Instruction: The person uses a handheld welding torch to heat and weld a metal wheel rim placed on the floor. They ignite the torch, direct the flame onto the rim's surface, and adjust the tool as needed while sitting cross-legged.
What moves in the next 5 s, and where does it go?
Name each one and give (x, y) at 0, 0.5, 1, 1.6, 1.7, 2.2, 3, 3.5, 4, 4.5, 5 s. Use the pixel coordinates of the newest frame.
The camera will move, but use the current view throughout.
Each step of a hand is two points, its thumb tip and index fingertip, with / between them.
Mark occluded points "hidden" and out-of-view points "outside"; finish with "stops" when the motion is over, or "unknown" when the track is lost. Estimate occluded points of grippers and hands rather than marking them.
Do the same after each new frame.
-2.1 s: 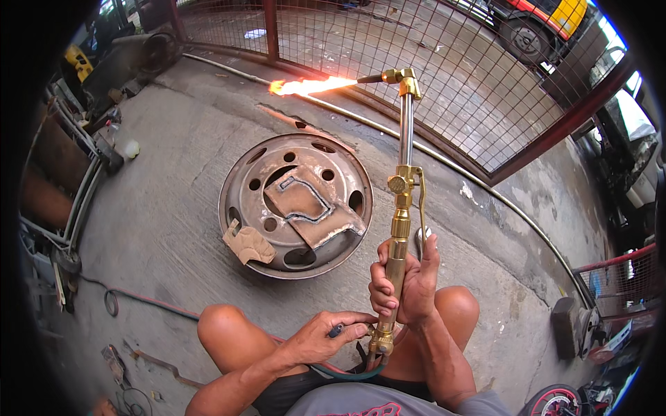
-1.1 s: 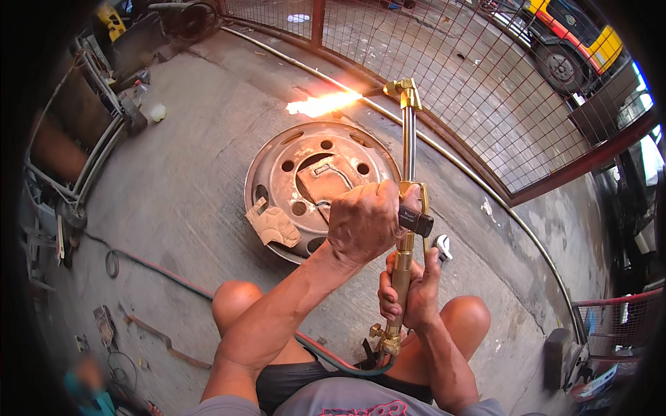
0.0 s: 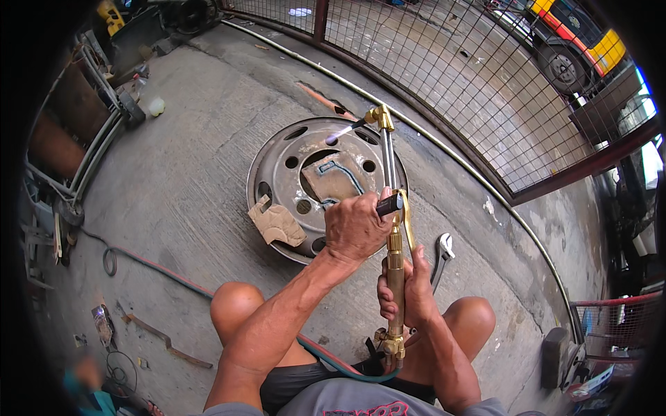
brass cutting torch: (394, 234) (390, 236) (388, 237) (414, 217) (431, 204) (407, 212) (383, 222) stops
black lighter: (389, 205) (380, 204) (375, 204) (360, 222) (365, 226) (371, 212) (354, 200) stops
left hand: (393, 193)/(375, 215) (386, 196)/(368, 218) (385, 198)/(365, 219) (387, 207)/(371, 215) (393, 212)/(376, 212) (391, 201)/(373, 180) (366, 195)/(368, 204) (362, 197)/(365, 207) stops
right hand: (424, 242)/(384, 273) (418, 242)/(381, 274) (415, 242)/(379, 275) (454, 231)/(403, 256) (473, 217)/(417, 234) (445, 220)/(398, 240) (411, 227)/(376, 251) stops

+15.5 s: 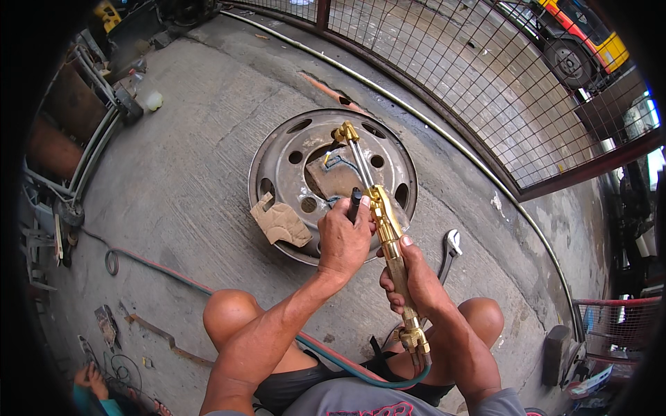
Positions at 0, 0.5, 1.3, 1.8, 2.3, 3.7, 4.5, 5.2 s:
brass cutting torch: (385, 228) (386, 225) (385, 225) (385, 225) (385, 225) (461, 198) (515, 211) (501, 207)
black lighter: (355, 203) (358, 200) (358, 199) (358, 199) (358, 199) (375, 205) (413, 287) (426, 362)
left hand: (365, 198)/(367, 213) (367, 194)/(368, 208) (367, 196)/(366, 211) (367, 196)/(367, 210) (367, 196)/(368, 209) (396, 197)/(389, 204) (441, 302)/(433, 295) (441, 337)/(453, 313)
right hand: (407, 236)/(379, 260) (409, 233)/(379, 257) (409, 233)/(380, 257) (409, 232)/(381, 257) (410, 231)/(379, 256) (494, 222)/(437, 223) (539, 228)/(499, 216) (515, 227)/(473, 222)

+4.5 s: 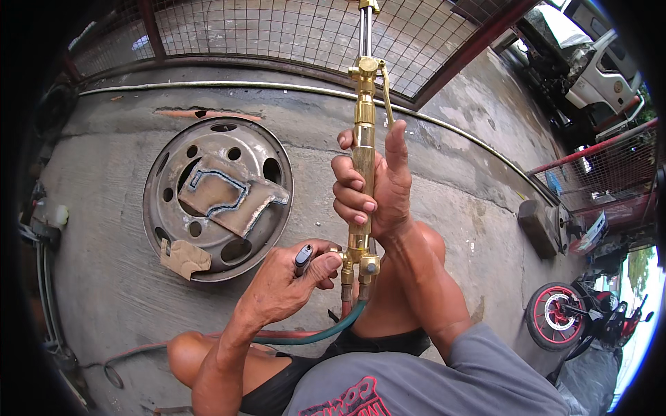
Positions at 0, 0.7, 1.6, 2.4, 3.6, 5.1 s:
brass cutting torch: (364, 125) (344, 130) (273, 201) (274, 225) (292, 236) (296, 240)
black lighter: (303, 258) (357, 326) (228, 209) (273, 213) (301, 236) (306, 244)
left hand: (337, 259)/(335, 253) (363, 293)/(353, 265) (249, 200)/(277, 166) (288, 222)/(285, 228) (303, 242)/(292, 234) (307, 247)/(296, 237)
right hand: (407, 126)/(345, 141) (378, 140)/(322, 163) (286, 250)/(295, 259) (311, 310)/(330, 295) (375, 224)/(367, 224) (384, 211)/(377, 220)

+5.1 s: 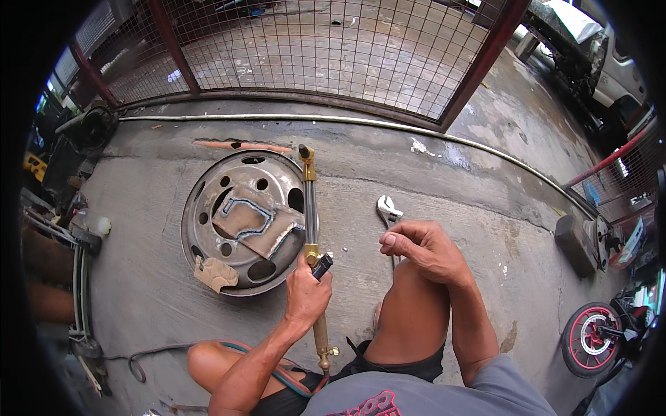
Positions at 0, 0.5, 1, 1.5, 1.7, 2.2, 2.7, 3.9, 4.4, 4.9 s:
brass cutting torch: (313, 262) (305, 260) (261, 226) (262, 222) (254, 221) (271, 223) (292, 229) (300, 238) (353, 255) (358, 260)
black lighter: (323, 266) (295, 253) (243, 211) (237, 204) (231, 206) (242, 221) (263, 230) (285, 233) (349, 247) (354, 253)
left hand: (322, 269)/(314, 260) (321, 261)/(322, 245) (259, 216)/(273, 200) (253, 217)/(265, 210) (247, 219)/(257, 207) (258, 237)/(271, 217) (279, 246)/(294, 224) (321, 234)/(315, 236) (365, 255)/(358, 255) (369, 262)/(363, 262)
right hand: (387, 236)/(384, 245) (431, 206)/(419, 217) (332, 276)/(317, 275) (316, 241)/(284, 276) (307, 240)/(278, 277) (335, 238)/(295, 278) (355, 243)/(309, 285) (383, 269)/(378, 263) (441, 192)/(435, 194) (435, 194)/(434, 188)

